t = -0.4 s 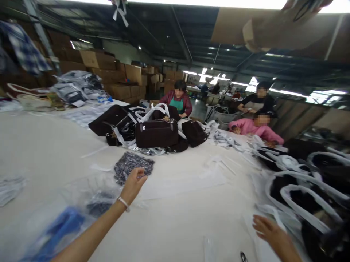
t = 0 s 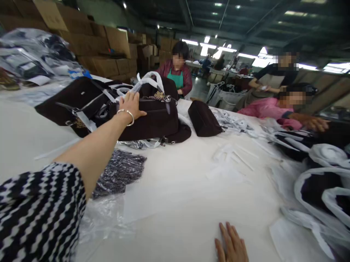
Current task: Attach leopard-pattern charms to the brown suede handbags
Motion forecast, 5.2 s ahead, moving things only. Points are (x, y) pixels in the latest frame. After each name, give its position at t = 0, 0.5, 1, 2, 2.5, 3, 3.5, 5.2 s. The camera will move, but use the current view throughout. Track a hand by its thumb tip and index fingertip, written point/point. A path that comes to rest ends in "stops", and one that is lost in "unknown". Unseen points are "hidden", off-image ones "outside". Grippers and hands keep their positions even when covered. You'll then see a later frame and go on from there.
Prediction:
brown suede handbag with leopard charm: (147, 118) (145, 126) outside outside outside outside outside (179, 247)
left hand: (146, 111)/(136, 93) (143, 123)/(141, 123) outside outside outside outside outside outside/(141, 253)
right hand: (218, 242)/(221, 224) (217, 240)/(221, 223) (222, 244)/(222, 227) (225, 245)/(222, 226) (227, 248)/(223, 228) (221, 244)/(219, 225) (219, 242)/(220, 225) (223, 245)/(224, 224)

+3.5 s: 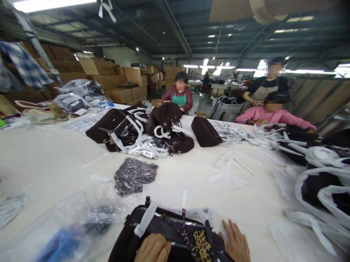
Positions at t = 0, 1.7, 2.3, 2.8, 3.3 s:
brown suede handbag with leopard charm: (170, 239) (186, 231) (160, 260) outside (176, 259)
left hand: (163, 244)/(171, 241) (154, 235)/(159, 224) outside/(136, 236) outside/(153, 253) (149, 261)/(155, 259)

